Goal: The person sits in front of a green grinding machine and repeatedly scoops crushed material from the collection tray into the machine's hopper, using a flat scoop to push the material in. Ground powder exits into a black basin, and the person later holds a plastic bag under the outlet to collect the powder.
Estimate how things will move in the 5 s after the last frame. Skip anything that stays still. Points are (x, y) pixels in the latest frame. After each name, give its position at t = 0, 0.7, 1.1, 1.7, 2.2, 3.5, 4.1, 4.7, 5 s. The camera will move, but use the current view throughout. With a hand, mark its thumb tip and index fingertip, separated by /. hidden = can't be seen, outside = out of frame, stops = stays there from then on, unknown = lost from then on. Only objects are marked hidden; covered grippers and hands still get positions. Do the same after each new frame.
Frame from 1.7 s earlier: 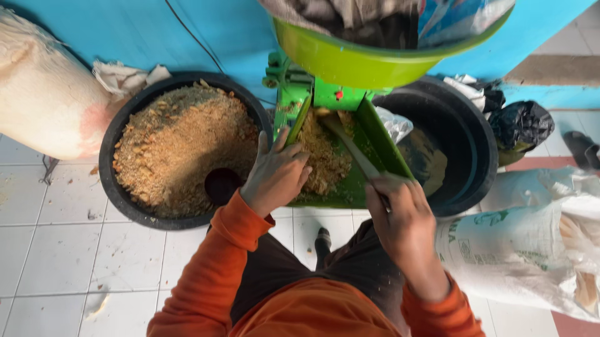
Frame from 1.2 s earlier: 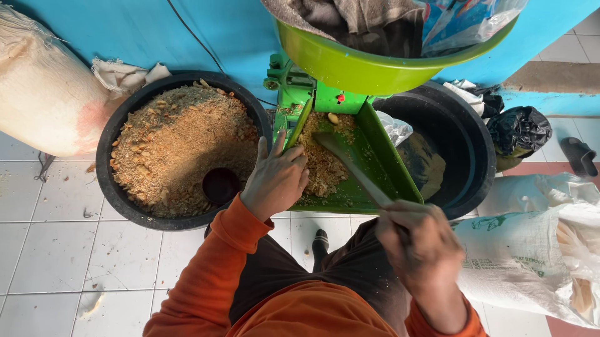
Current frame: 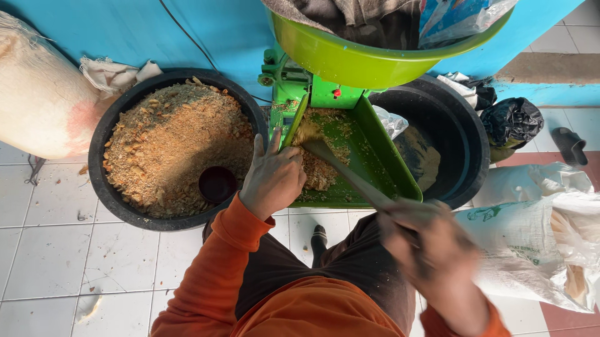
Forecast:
wooden spatula: (354, 180) (351, 148) (422, 186) (355, 162) (360, 152) (373, 152) (376, 156) (392, 169) (404, 209)
left hand: (300, 170)/(294, 164) (299, 173)/(297, 163) (297, 169)/(300, 163) (282, 186)/(283, 176) (275, 167)/(269, 180) (304, 158)/(307, 155) (303, 161)/(302, 156) (300, 155)/(303, 150) (289, 151)/(292, 144)
right hand: (379, 214)/(399, 211) (360, 187)/(369, 183) (474, 229)/(490, 225) (376, 203)/(390, 200) (376, 185)/(386, 185) (389, 184)/(398, 185) (398, 194)/(408, 194) (424, 198)/(435, 194) (469, 242)/(482, 227)

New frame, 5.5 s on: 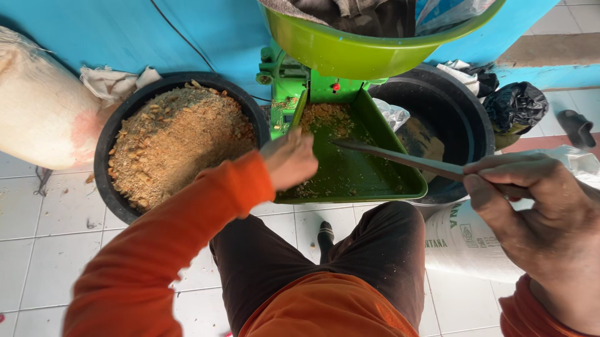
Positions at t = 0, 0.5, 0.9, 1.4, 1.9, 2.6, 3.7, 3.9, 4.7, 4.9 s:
wooden spatula: (422, 164) (344, 169) (347, 143) (385, 148) (417, 178) (394, 155) (326, 105) (282, 84) (293, 103) (362, 134)
left hand: (295, 165)/(290, 165) (288, 139)/(295, 127) (305, 154)/(307, 142) (305, 158)/(306, 146) (305, 159)/(308, 145) (261, 159)/(243, 137) (343, 140)/(333, 138) (312, 123)/(303, 116) (306, 142)/(305, 120) (354, 151)/(351, 140)
right hand: (476, 192)/(495, 183) (367, 213)/(373, 205) (360, 179)/(368, 176) (411, 184)/(420, 183) (455, 211)/(475, 208) (450, 178)/(462, 177) (392, 177)/(377, 168) (330, 195)/(306, 193) (335, 127)/(325, 108) (383, 169)/(375, 130)

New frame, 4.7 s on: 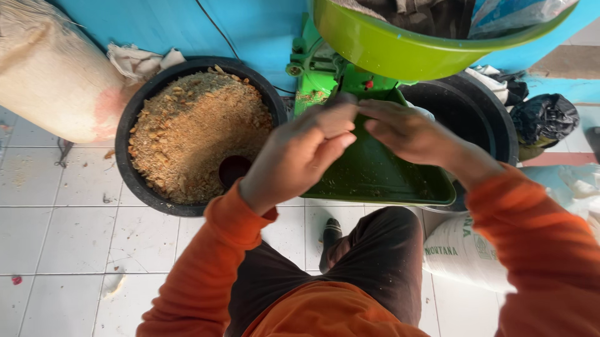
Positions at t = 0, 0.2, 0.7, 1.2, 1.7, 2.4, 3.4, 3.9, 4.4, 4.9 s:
wooden spatula: (341, 101) (408, 133) (409, 132) (377, 131) (392, 126) (425, 126) hidden hidden hidden hidden
small maroon and black bowl: (234, 171) (234, 171) (234, 171) (234, 171) (234, 171) (234, 171) (216, 158) (213, 177) (240, 134) (225, 155)
left hand: (350, 142)/(351, 119) (395, 155)/(393, 144) (406, 193)/(391, 162) (359, 193)/(346, 173) (362, 193)/(349, 179) (356, 202)/(346, 188) (152, 138)/(142, 145) (149, 146)/(141, 148) (142, 146)/(140, 148) (142, 142)/(142, 145)
right hand: (369, 128)/(360, 107) (427, 178)/(420, 136) (437, 171)/(458, 168) (392, 181)/(397, 174) (412, 182)/(418, 178) (488, 215)/(499, 219) (209, 151)/(213, 129) (199, 166)/(209, 155) (228, 142)/(226, 116) (211, 154)/(211, 146)

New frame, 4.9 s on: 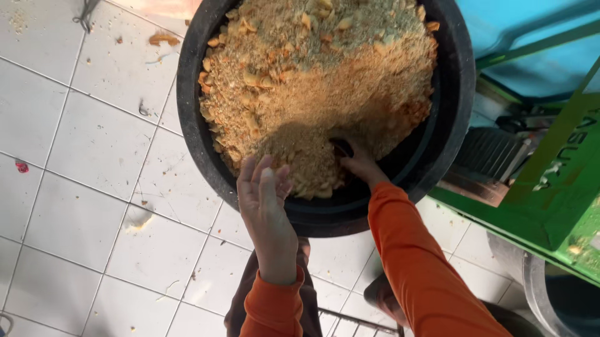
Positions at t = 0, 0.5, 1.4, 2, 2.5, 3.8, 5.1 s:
small maroon and black bowl: (339, 150) (312, 175) (374, 324) outside hidden hidden hidden
left hand: (262, 172)/(252, 155) (263, 173)/(251, 158) (359, 243)/(330, 184) outside unknown
right hand: (332, 160)/(329, 135) (324, 157)/(314, 134) (380, 263)/(379, 193) outside unknown

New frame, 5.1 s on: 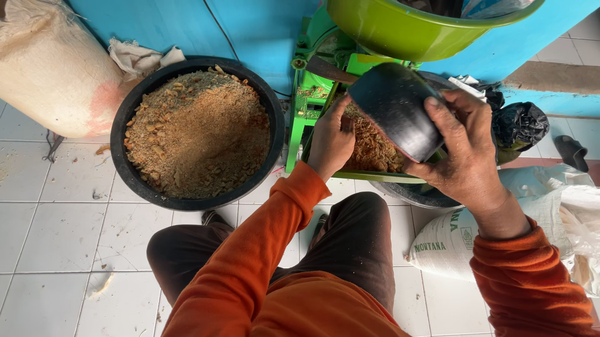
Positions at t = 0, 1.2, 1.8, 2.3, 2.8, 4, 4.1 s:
wooden spatula: (333, 72) (380, 88) (355, 75) hidden hidden hidden hidden
small maroon and black bowl: (398, 110) (202, 100) (182, 136) (163, 131) (159, 132) (236, 116) (235, 119)
left hand: (353, 117)/(355, 88) (175, 112)/(175, 115) (161, 142)/(155, 135) (145, 141)/(150, 147) (143, 142)/(148, 146) (159, 145)/(147, 149) (155, 144)/(143, 147)
right hand: (398, 166)/(430, 103) (408, 104)/(418, 89) (222, 132)/(224, 140) (213, 111)/(230, 115) (229, 141)/(242, 125) (238, 128)/(224, 109) (238, 131)/(225, 111)

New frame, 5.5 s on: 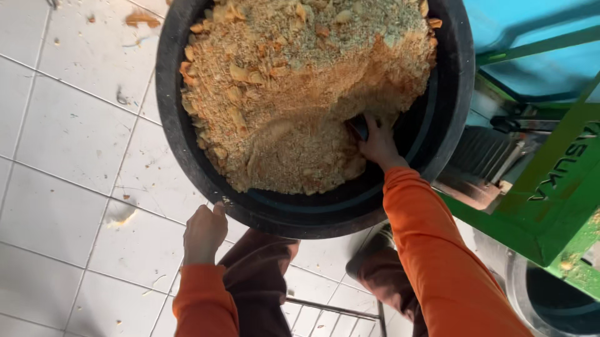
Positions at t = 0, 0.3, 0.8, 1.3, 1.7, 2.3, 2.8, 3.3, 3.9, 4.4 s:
small maroon and black bowl: (356, 128) (339, 143) (326, 176) (347, 121) (355, 133) (332, 151) (336, 153) (342, 166) (341, 169) (342, 179)
left hand: (222, 195)/(207, 206) (224, 184)/(219, 202) (224, 197)/(214, 197) (240, 179)/(227, 173) (227, 166)/(172, 163) (237, 168)/(219, 170) (288, 140)/(284, 137) (293, 175)/(298, 168) (305, 186)/(308, 181) (253, 197)/(248, 198)
right hand: (356, 138)/(360, 103) (335, 150)/(338, 121) (311, 156)/(307, 156) (337, 139)/(372, 95) (341, 152)/(349, 106) (320, 156)/(324, 132) (320, 154)/(331, 125) (329, 156)/(333, 137) (330, 155)/(336, 133) (343, 155)/(337, 158)

